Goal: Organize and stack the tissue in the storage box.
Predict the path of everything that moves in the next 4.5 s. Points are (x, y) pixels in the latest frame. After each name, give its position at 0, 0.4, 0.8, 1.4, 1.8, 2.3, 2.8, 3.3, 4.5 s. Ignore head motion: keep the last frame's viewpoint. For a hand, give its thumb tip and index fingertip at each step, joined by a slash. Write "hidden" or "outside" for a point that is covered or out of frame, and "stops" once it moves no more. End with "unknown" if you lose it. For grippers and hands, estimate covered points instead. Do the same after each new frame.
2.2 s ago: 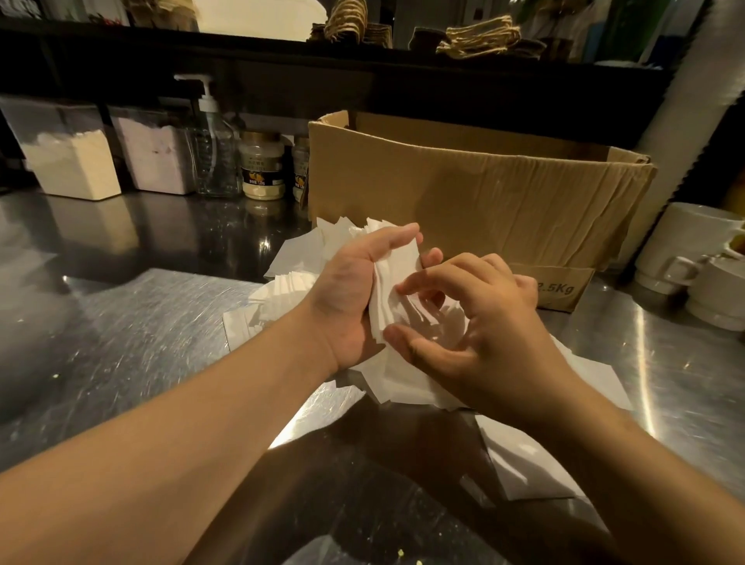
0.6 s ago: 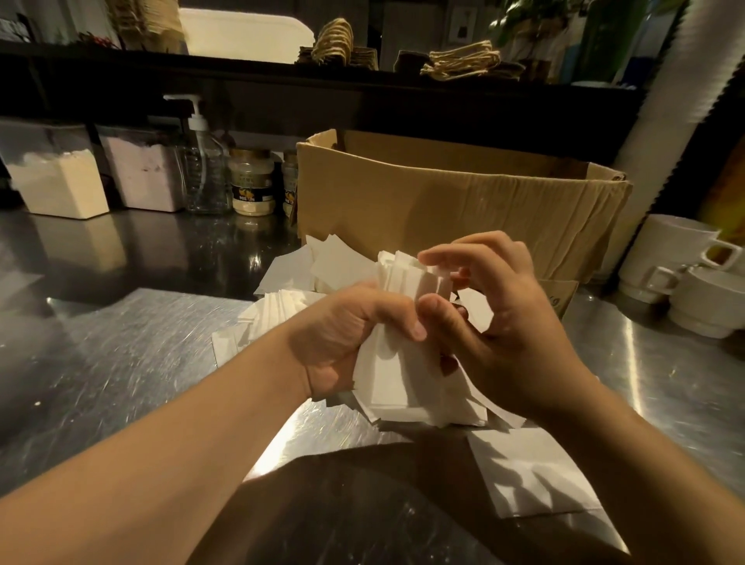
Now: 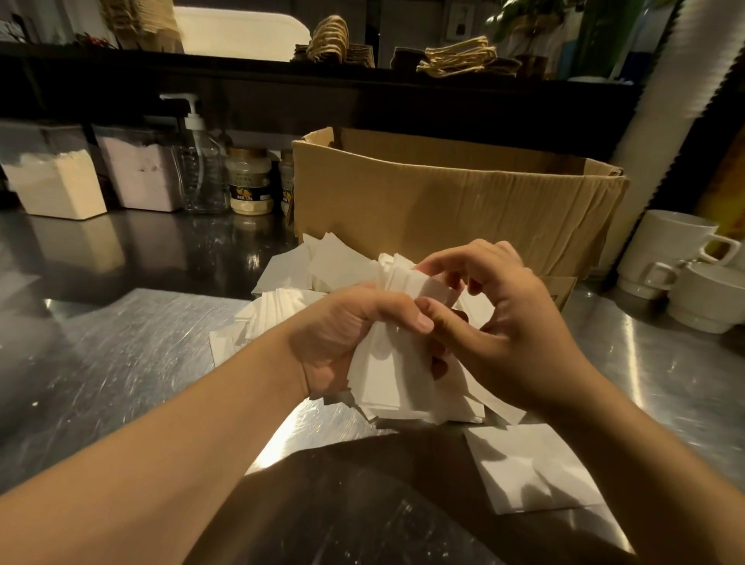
stack of folded white tissues: (396, 338) (393, 346) (394, 342) (396, 341) (407, 350) (403, 337) (408, 338) (428, 291) (411, 304)
left hand: (424, 326)/(452, 302) (428, 335)/(462, 307) (425, 324)/(450, 292) (398, 238)/(457, 279) (411, 245)/(462, 284) (431, 303)/(465, 297) (442, 305)/(473, 302) (450, 245)/(471, 255) (429, 255)/(457, 262)
right hand: (422, 300)/(421, 283) (417, 312)/(414, 298) (426, 296)/(420, 269) (439, 282)/(429, 270) (436, 301)/(422, 288) (395, 388)/(412, 226) (402, 354)/(424, 216) (474, 289)/(471, 289) (551, 331)/(537, 337)

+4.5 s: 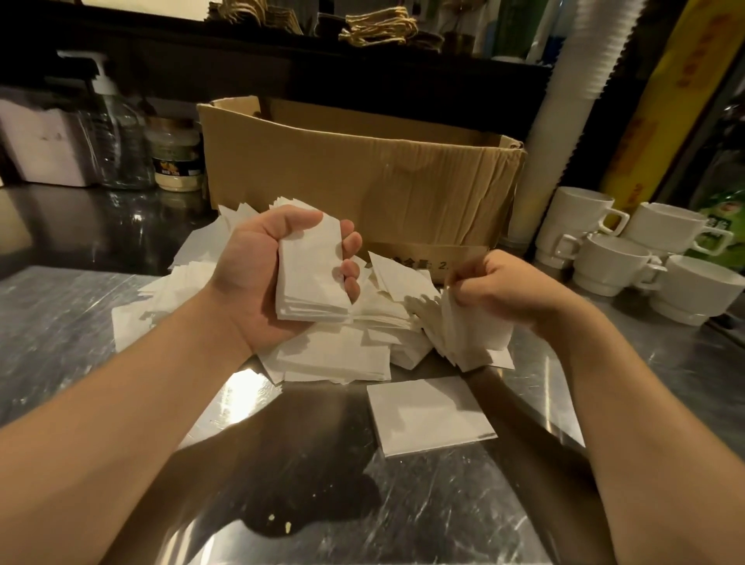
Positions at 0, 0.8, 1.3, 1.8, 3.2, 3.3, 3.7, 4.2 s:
stack of folded white tissues: (312, 268) (315, 271) (315, 271) (316, 270) (344, 293) (341, 290) (347, 295) (331, 279)
folded white tissue: (475, 323) (473, 341) (469, 349) (467, 344) hidden hidden hidden hidden
left hand: (324, 218)/(359, 227) (329, 224)/(362, 234) (330, 223)/(362, 234) (329, 223)/(361, 233) (372, 250)/(397, 258) (371, 252)/(396, 253) (377, 261)/(397, 247) (350, 234)/(383, 242)
right hand: (456, 294)/(446, 301) (459, 329)/(437, 317) (457, 355)/(437, 327) (452, 343)/(436, 323) (369, 265)/(391, 212) (356, 315)/(385, 195) (343, 356)/(359, 201) (449, 231)/(447, 227)

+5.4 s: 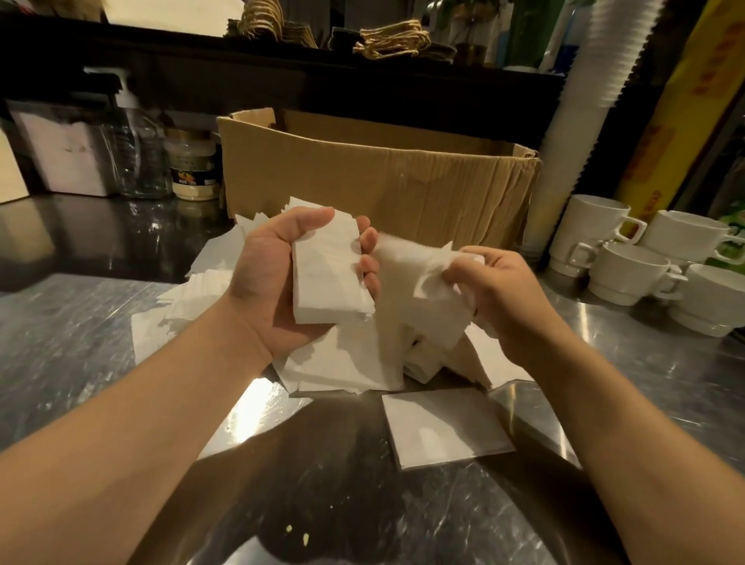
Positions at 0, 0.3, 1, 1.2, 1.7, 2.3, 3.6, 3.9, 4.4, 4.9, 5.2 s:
stack of folded white tissues: (329, 266) (329, 267) (333, 271) (334, 271) (336, 274) (334, 273) (333, 272) (333, 272) (357, 296) (356, 291) (338, 273)
folded white tissue: (421, 285) (427, 322) (424, 331) (425, 330) (428, 318) (441, 310) (444, 317) (458, 288) (374, 296) hidden hidden
left hand: (338, 217)/(376, 223) (338, 218)/(374, 225) (345, 224)/(378, 230) (345, 226)/(377, 231) (347, 229)/(380, 235) (347, 227)/(378, 234) (345, 226)/(378, 234) (347, 229)/(378, 235) (367, 224)/(406, 254) (374, 234)/(402, 253) (350, 216)/(380, 236)
right hand: (443, 269)/(441, 286) (443, 279)/(447, 292) (405, 349)/(393, 333) (406, 348)/(402, 324) (428, 349)/(431, 329) (439, 253)/(436, 265) (448, 266)/(442, 264) (467, 238)/(454, 241) (411, 246)/(403, 266) (426, 264)/(420, 256) (388, 361)/(374, 309)

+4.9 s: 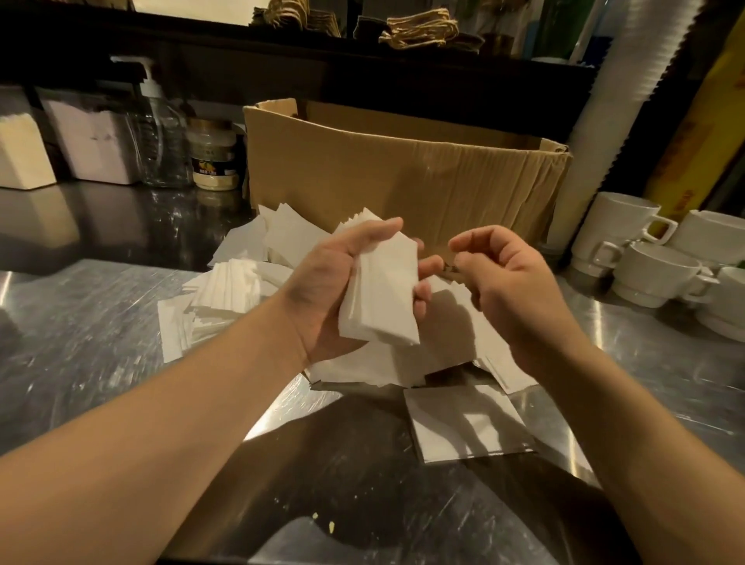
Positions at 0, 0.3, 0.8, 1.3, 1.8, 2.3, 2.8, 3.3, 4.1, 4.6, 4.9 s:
stack of folded white tissues: (382, 284) (364, 266) (364, 267) (365, 269) (368, 281) (380, 294) (396, 306) (398, 309) (390, 302) (362, 264) (365, 269)
folded white tissue: (440, 335) (440, 335) (427, 354) (421, 338) (417, 294) (423, 303) hidden hidden hidden hidden hidden
left hand: (403, 226)/(428, 248) (379, 209)/(406, 229) (377, 214)/(406, 231) (379, 215)/(405, 230) (387, 206)/(431, 241) (380, 202)/(442, 252) (424, 249)/(455, 262) (443, 290)/(447, 278) (421, 264)/(444, 270) (378, 216)/(417, 223) (381, 223)/(416, 229)
right hand: (452, 259)/(446, 251) (411, 356)/(398, 303) (425, 362)/(404, 322) (434, 328)/(435, 320) (435, 268)/(427, 256) (429, 271)/(428, 276) (407, 296)/(410, 251) (429, 267)/(425, 267) (455, 244)/(441, 221) (433, 405)/(418, 370) (436, 419)/(418, 388)

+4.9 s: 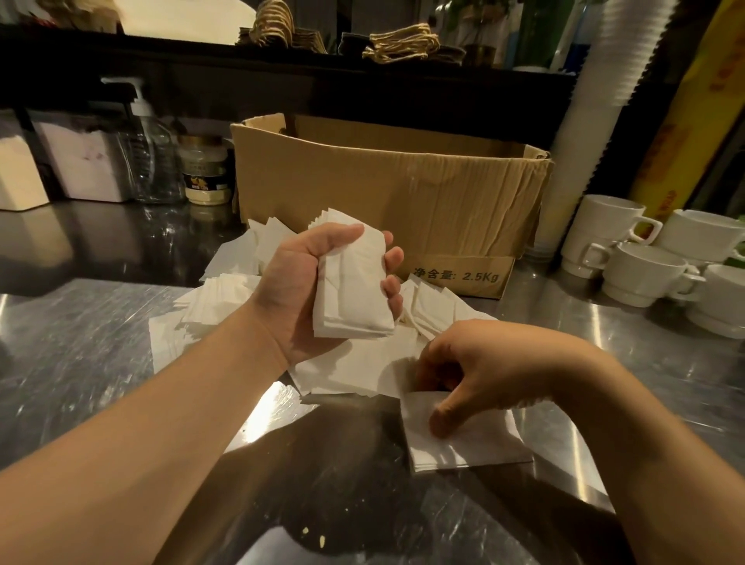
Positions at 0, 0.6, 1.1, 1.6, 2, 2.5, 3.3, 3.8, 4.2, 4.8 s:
stack of folded white tissues: (352, 280) (358, 285) (359, 289) (359, 289) (359, 290) (360, 291) (376, 316) (384, 312) (386, 316) (366, 291)
flat white tissue: (463, 433) (475, 291) (500, 289) (501, 351) (499, 353) (486, 318) (403, 307) hidden hidden hidden
left hand: (365, 235)/(401, 239) (374, 242)/(407, 246) (376, 246)/(409, 249) (377, 247)/(408, 251) (376, 248)/(408, 253) (379, 250)/(409, 252) (389, 234)/(430, 273) (406, 266)/(425, 269) (417, 281)/(429, 270) (376, 251)/(410, 250)
right hand: (427, 427)/(409, 396) (467, 261)/(461, 262) (492, 267)/(488, 273) (474, 344)/(465, 321) (470, 356)/(462, 323) (482, 279)/(473, 278) (417, 281)/(414, 282) (382, 375)/(398, 224) (379, 371)/(392, 226) (440, 310)/(449, 290)

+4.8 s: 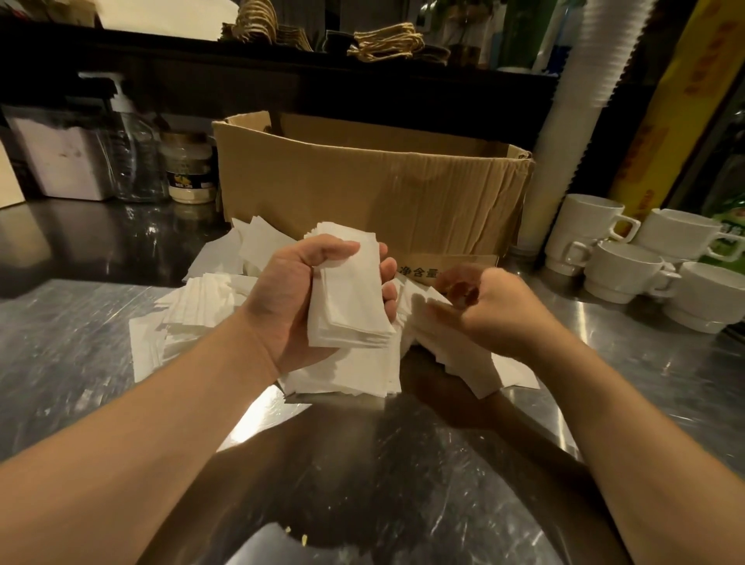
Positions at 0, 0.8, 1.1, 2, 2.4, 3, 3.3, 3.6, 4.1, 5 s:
stack of folded white tissues: (349, 290) (349, 292) (349, 292) (354, 298) (356, 306) (364, 309) (360, 303) (359, 300) (352, 294) (352, 298)
folded white tissue: (440, 326) (430, 317) (430, 314) (420, 308) (396, 303) hidden hidden hidden hidden hidden
left hand: (358, 250)/(394, 249) (360, 252)/(394, 249) (360, 252)/(393, 250) (375, 264)/(400, 263) (368, 236)/(411, 259) (377, 243)/(413, 267) (370, 238)/(402, 259) (382, 260)/(405, 265) (363, 252)/(398, 256) (365, 256)/(399, 261)
right hand: (424, 308)/(433, 288) (430, 294)/(428, 285) (433, 295)/(430, 285) (436, 278)/(411, 270) (411, 271)/(397, 268) (380, 319)/(393, 254) (361, 344)/(370, 306) (409, 273)/(397, 273) (431, 319)/(431, 306) (452, 352)/(437, 332)

